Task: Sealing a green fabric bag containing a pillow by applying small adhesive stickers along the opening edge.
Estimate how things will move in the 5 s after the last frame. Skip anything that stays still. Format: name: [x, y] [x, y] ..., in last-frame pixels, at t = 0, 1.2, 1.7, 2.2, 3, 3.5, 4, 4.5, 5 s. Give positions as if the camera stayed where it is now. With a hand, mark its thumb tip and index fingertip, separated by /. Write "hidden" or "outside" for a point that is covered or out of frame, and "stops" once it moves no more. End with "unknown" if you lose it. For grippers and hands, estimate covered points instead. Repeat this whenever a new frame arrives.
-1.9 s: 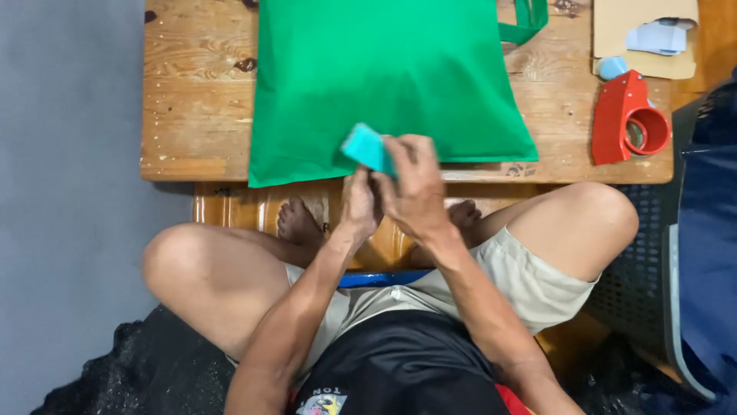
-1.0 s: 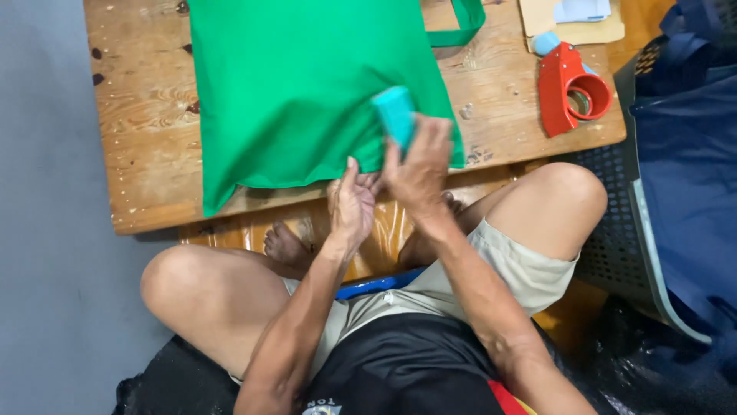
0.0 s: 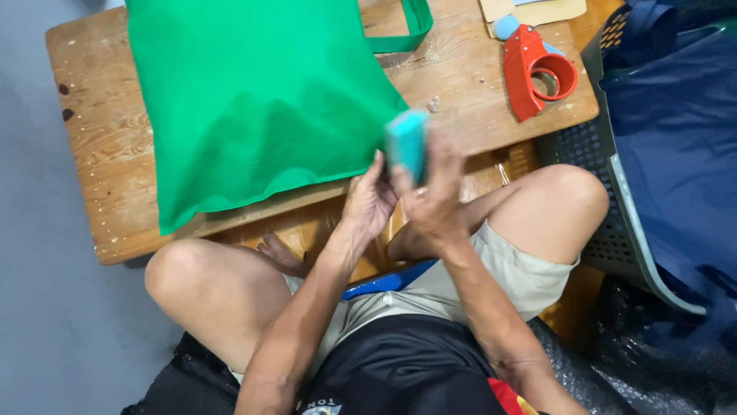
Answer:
green fabric bag with pillow: [265, 86] [260, 72] [312, 40] [286, 33] [277, 26] [266, 36] [267, 57] [247, 70] [244, 88]
teal block brush: [407, 145] [364, 153] [459, 19] [385, 34] [340, 61] [322, 81] outside [356, 48] [299, 112]
left hand: [383, 151]/[389, 147] [205, 181]/[169, 190] [280, 181]/[276, 167] [72, 69]/[48, 71] [197, 198]/[181, 202] [220, 208]/[205, 217] [200, 196]/[214, 184] [223, 177]/[238, 189] [227, 185]/[241, 176]
right hand: [395, 167]/[428, 135] [364, 166]/[378, 126] [457, 34]/outside [396, 56]/[402, 19] [326, 72]/[340, 49] [334, 96]/[309, 84] [403, 15]/outside [354, 75]/[371, 35] [309, 129]/[312, 96]

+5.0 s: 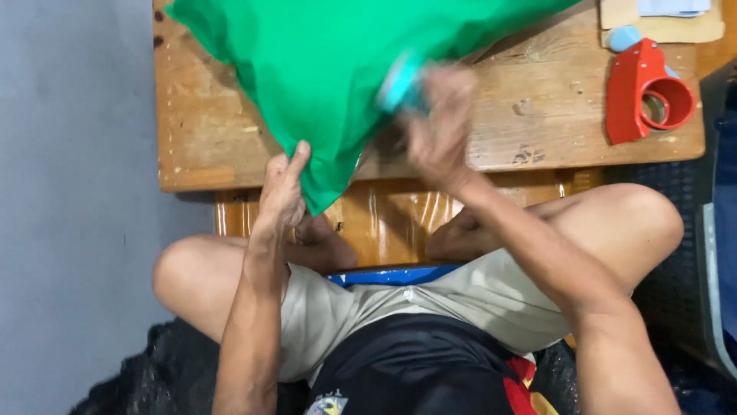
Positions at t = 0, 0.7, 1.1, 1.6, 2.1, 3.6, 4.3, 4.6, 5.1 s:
green fabric bag with pillow: [346, 52] [353, 50] [368, 24] [372, 10] [382, 4] [391, 37] [368, 59] [369, 23] [368, 35]
teal block brush: [404, 88] outside [330, 155] [311, 80] [251, 57] [308, 182] [340, 268] [379, 96] outside
left hand: [306, 145]/[317, 139] [314, 146]/[327, 137] [318, 147]/[325, 148] [316, 149]/[307, 130] [278, 112]/[287, 117] [313, 146]/[322, 143] [316, 134]/[330, 136] [347, 163]/[343, 164] [295, 123]/[289, 142]
right hand: [407, 108]/[424, 75] outside [348, 169]/[322, 141] [336, 99]/[316, 74] [276, 62]/[248, 40] [321, 203]/[314, 167] [357, 271]/[338, 256] [404, 131]/[396, 85] outside

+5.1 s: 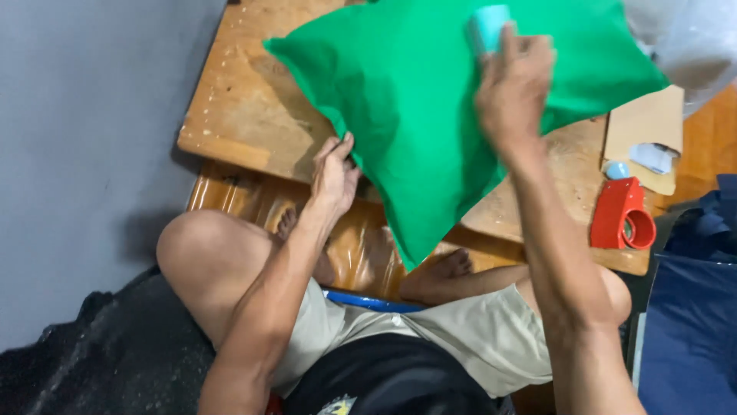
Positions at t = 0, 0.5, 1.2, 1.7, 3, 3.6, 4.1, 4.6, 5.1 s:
green fabric bag with pillow: [455, 92] [465, 91] [457, 89] [462, 101] [447, 76] [450, 73] [457, 73] [471, 65] [482, 61]
teal block brush: [491, 32] [409, 63] outside [389, 33] outside outside [373, 1] [303, 44] [284, 112]
left hand: [353, 137]/[341, 151] [356, 144]/[346, 155] [358, 130]/[330, 120] [381, 145]/[351, 128] [416, 137]/[374, 115] [427, 148]/[382, 128] [430, 149]/[393, 132] [435, 152]/[401, 140] [436, 150]/[401, 135]
right hand: [494, 54]/[506, 24] [419, 95]/[421, 52] [537, 1]/outside [414, 67]/[408, 41] outside outside [400, 4]/[403, 8] [331, 57]/[344, 68] [314, 112]/[292, 101]

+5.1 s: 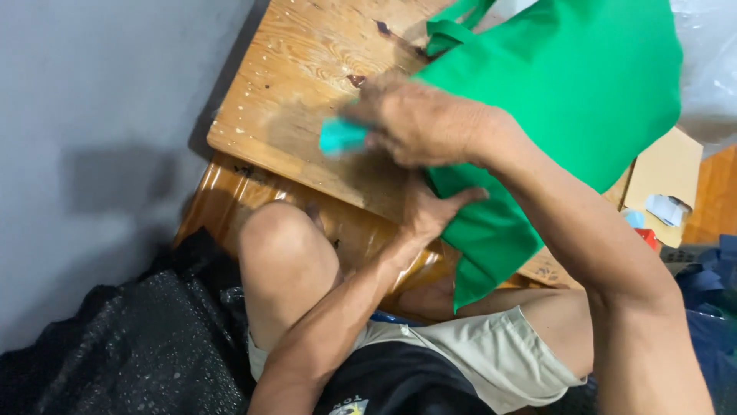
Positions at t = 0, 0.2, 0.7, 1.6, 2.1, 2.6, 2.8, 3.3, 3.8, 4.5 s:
green fabric bag with pillow: [547, 110] [534, 125] [520, 149] [502, 151] [494, 154] [492, 173] [478, 164] [490, 179] [535, 158] [552, 172]
teal block brush: [346, 136] [399, 124] [404, 164] [433, 201] [437, 205] [491, 293] [469, 241] [513, 313] [579, 223] [440, 201]
left hand: [485, 190]/[442, 163] [409, 149]/[417, 130] [372, 145]/[379, 163] [399, 169]/[405, 178] [419, 215]/[425, 218] [453, 231]/[445, 231] [428, 235]/[433, 237] [474, 203]/[422, 191] [517, 233]/[501, 228] [415, 202]/[412, 186]
right hand: [377, 141]/[355, 126] [418, 131]/[403, 104] [419, 164]/[412, 143] [432, 224]/[434, 200] [430, 231]/[441, 203] [489, 318]/[498, 290] [458, 259]/[465, 237] [501, 324]/[534, 304] [564, 239]/[599, 215] [447, 219]/[439, 199]

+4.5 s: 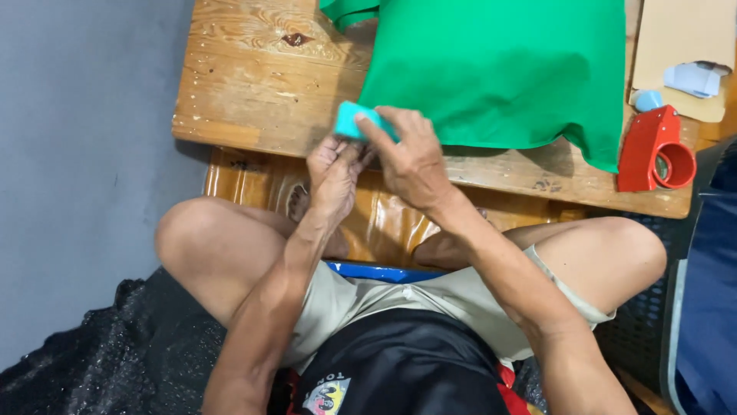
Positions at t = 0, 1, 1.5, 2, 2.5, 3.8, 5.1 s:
green fabric bag with pillow: [495, 63] [490, 57] [498, 26] [485, 27] [506, 57] [477, 75] [464, 51]
teal block brush: [363, 123] [469, 101] outside [355, 120] [409, 175] [487, 138] [553, 149]
left hand: [363, 140]/[357, 125] [363, 148]/[360, 137] [363, 151]/[362, 142] [392, 175]/[392, 167] [381, 175]/[392, 169] [435, 133]/[439, 136] [486, 139]/[498, 144]
right hand: [378, 140]/[360, 121] [472, 125]/[482, 104] [375, 4]/outside [377, 126]/[362, 110] [417, 195]/[415, 148] [475, 159]/[508, 134] [530, 165]/[564, 150]

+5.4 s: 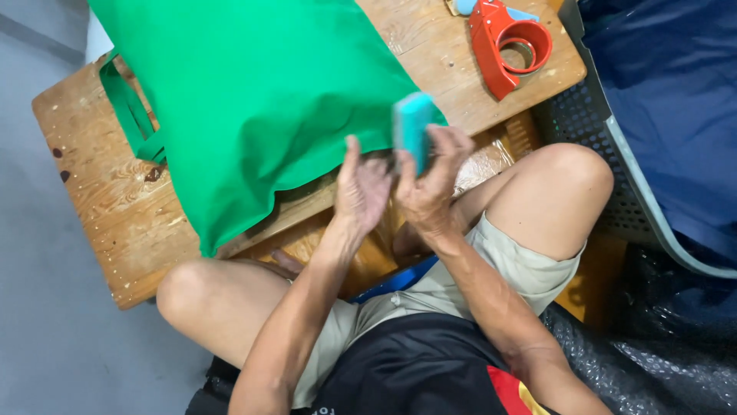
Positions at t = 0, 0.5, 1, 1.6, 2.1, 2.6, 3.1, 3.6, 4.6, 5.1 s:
green fabric bag with pillow: [265, 92] [258, 83] [247, 83] stops
teal block brush: [412, 131] [442, 112] outside outside stops
light blue plastic tool: [465, 6] [465, 6] [465, 6] [465, 6] [517, 14] outside outside outside outside outside
red tape dispenser: [506, 47] [506, 47] [506, 47] [506, 47] [506, 47] [506, 47] [506, 47] [466, 20] [490, 34] [434, 87]
left hand: [358, 143]/[383, 140] [377, 130]/[402, 122] [359, 162]/[387, 170] [342, 190]/[355, 182] [347, 208]/[356, 194] [314, 231]/[322, 221] [338, 233]/[337, 212] [506, 101]/[503, 47] [512, 99]/[533, 67] [271, 220]/[275, 220]
right hand: [402, 149]/[431, 125] [435, 125]/[451, 98] [404, 10]/outside outside [473, 8]/outside outside outside outside outside outside

